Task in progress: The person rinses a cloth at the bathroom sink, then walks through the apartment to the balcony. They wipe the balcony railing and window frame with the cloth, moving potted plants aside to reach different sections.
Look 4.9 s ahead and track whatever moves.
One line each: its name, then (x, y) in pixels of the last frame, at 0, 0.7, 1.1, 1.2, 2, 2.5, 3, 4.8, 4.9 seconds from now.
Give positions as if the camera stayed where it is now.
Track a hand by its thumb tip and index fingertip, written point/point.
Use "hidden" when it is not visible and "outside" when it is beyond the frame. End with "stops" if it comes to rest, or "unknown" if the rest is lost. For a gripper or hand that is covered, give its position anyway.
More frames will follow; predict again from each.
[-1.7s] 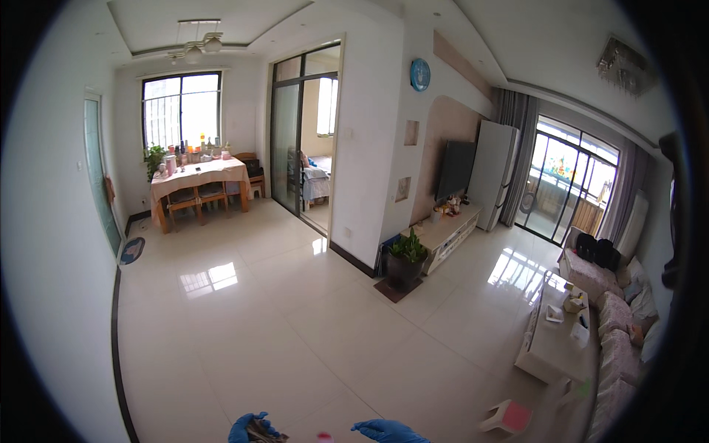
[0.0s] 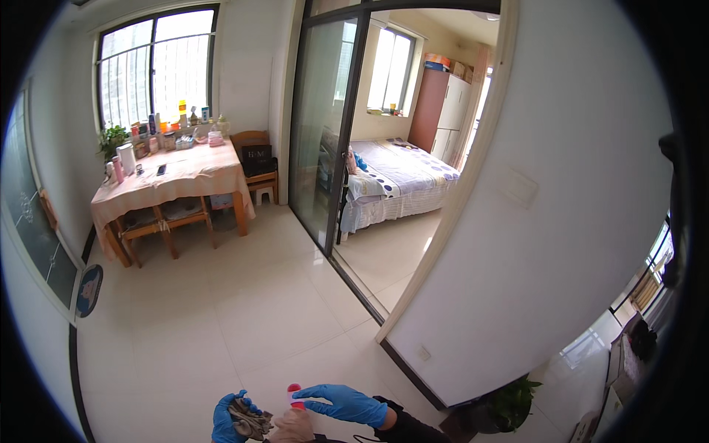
gray-brown cleaning cloth: (250, 420) (317, 229) (347, 189) (357, 181) (426, 161) (447, 156) (461, 155) (482, 141) (481, 141)
left hand: (231, 398)/(242, 403) (313, 215)/(322, 215) (342, 188)/(351, 193) (354, 181)/(362, 186) (422, 154)/(428, 158) (442, 152)/(445, 155) (456, 150)/(458, 152) (478, 139)/(478, 139) (478, 138)/(478, 139)
right hand: (312, 409)/(301, 401) (339, 207)/(335, 202) (354, 179)/(353, 172) (362, 173)/(363, 167) (427, 161)/(424, 162) (454, 154)/(447, 154) (464, 156)/(460, 157) (485, 143)/(486, 142) (484, 141)/(485, 141)

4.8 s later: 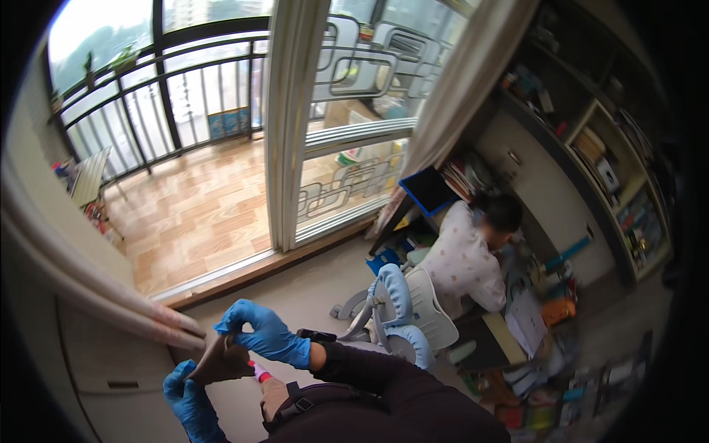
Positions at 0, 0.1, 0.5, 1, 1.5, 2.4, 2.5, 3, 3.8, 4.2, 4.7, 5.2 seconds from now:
gray-brown cleaning cloth: (222, 360) (191, 339) (157, 258) (152, 150) (143, 101) (234, 69) (243, 67) (282, 47) (301, 44) (257, 47) (308, 43) (295, 45)
left hand: (193, 386)/(188, 377) (160, 351)/(160, 341) (139, 275)/(137, 262) (148, 158)/(153, 159) (134, 100)/(140, 101) (219, 51)/(224, 56) (219, 52)/(222, 57) (217, 46)/(219, 48) (231, 42)/(232, 46) (234, 41)/(235, 44) (239, 41)/(240, 44) (248, 41)/(249, 45)
right hand: (235, 343)/(232, 333) (197, 313)/(197, 301) (157, 232)/(158, 224) (153, 136)/(149, 138) (166, 100)/(170, 106) (240, 66)/(234, 67) (250, 63)/(245, 63) (288, 45)/(288, 41) (299, 47)/(299, 44) (259, 50)/(256, 47) (309, 46)/(306, 43) (297, 47)/(294, 43)

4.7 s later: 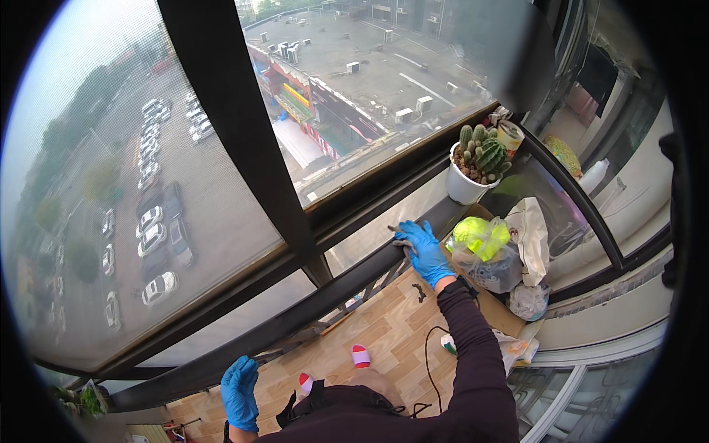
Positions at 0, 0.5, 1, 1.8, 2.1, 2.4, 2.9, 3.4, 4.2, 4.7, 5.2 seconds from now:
gray-brown cleaning cloth: (400, 237) (373, 264) (342, 283) (473, 202) (474, 204) (479, 228) (465, 247) (445, 270) (428, 285) (427, 281) (440, 266)
cactus in white pot: (476, 165) (476, 165) (476, 165) (466, 169) (472, 167) (470, 169) (474, 178) (425, 217) (396, 236) (399, 223) (397, 226)
left hand: (237, 369)/(241, 359) (261, 369)/(266, 359) (287, 348)/(291, 336) (408, 183)/(418, 183) (437, 171)/(440, 167) (448, 169)/(446, 164) (443, 183)/(440, 179) (386, 226)/(384, 213) unknown
right hand: (406, 249)/(396, 239) (379, 272)/(366, 258) (357, 290)/(340, 280) (472, 204)/(468, 191) (468, 208)/(461, 197) (467, 207)/(461, 201) (472, 212)/(465, 209) (426, 257)/(416, 236) (408, 268)/(403, 248) (407, 269)/(403, 248) (429, 267)/(420, 249)

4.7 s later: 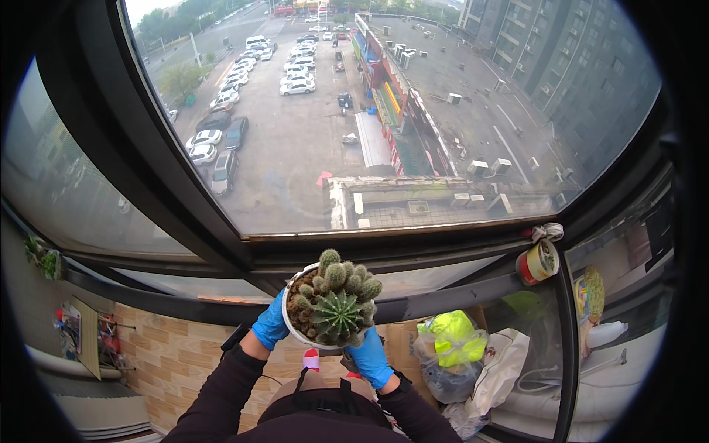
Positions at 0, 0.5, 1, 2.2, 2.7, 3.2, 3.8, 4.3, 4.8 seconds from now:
gray-brown cleaning cloth: (350, 360) (374, 354) (460, 305) (489, 282) (482, 284) (475, 286) (487, 284) (358, 300) (495, 282)
cactus in white pot: (330, 303) (333, 305) (334, 305) (328, 301) (331, 307) (330, 302) (350, 295) (330, 303) (313, 304)
left hand: (303, 284)/(321, 271) (294, 288)/(314, 276) (288, 292)/(315, 285) (288, 301)/(306, 285) (283, 300)/(296, 284) (288, 296)/(307, 279) (298, 282)/(325, 264) (284, 288)/(306, 271) (264, 300)/(280, 284)
right hand: (339, 337)/(352, 315) (360, 349)/(370, 326) (459, 308)/(469, 297) (492, 284)/(486, 274) (380, 331)/(373, 314) (476, 297)/(471, 282) (486, 292)/(484, 279) (357, 327)/(355, 303) (493, 289)/(491, 275)

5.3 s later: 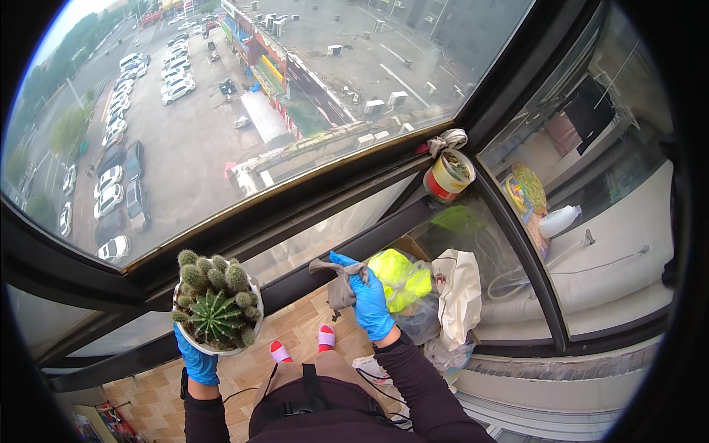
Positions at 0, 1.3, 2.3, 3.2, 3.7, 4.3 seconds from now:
gray-brown cleaning cloth: (341, 282) hidden hidden (374, 303) (267, 277) (241, 293)
cactus in white pot: (217, 305) (305, 267) (340, 238) stops
left hand: (176, 318)/(188, 296) (261, 274)/(269, 250) (298, 252)/(301, 234) (272, 336)/(301, 330) (229, 357)/(258, 353) (227, 355)/(253, 353)
right hand: (348, 273)/(339, 257) (323, 303)/(322, 259) (351, 276)/(347, 251) (361, 317)/(354, 293) (264, 301)/(249, 282) (245, 322)/(232, 305)

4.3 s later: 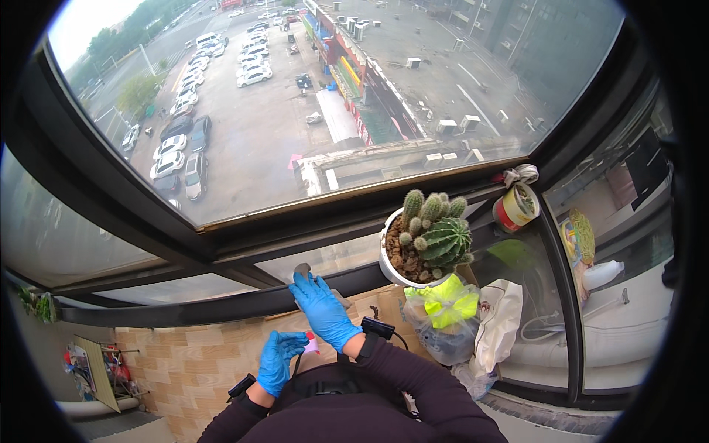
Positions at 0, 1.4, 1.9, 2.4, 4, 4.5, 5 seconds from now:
gray-brown cleaning cloth: (305, 277) hidden hidden (481, 247) (506, 215) (498, 215) (505, 237)
small succulent in red and yellow tub: (516, 207) (519, 205) (504, 217) (477, 221) stops
left hand: (273, 332)/(298, 335) (503, 205)/(495, 193) (491, 232)/(472, 210) (464, 238)/(446, 217) (452, 280)/(439, 258) unknown
right hand: (301, 304)/(293, 285) (501, 224)/(516, 206) (487, 246)/(499, 215) (465, 252)/(485, 216) (510, 221)/(510, 208) (499, 220)/(497, 209) (496, 250)/(500, 239)

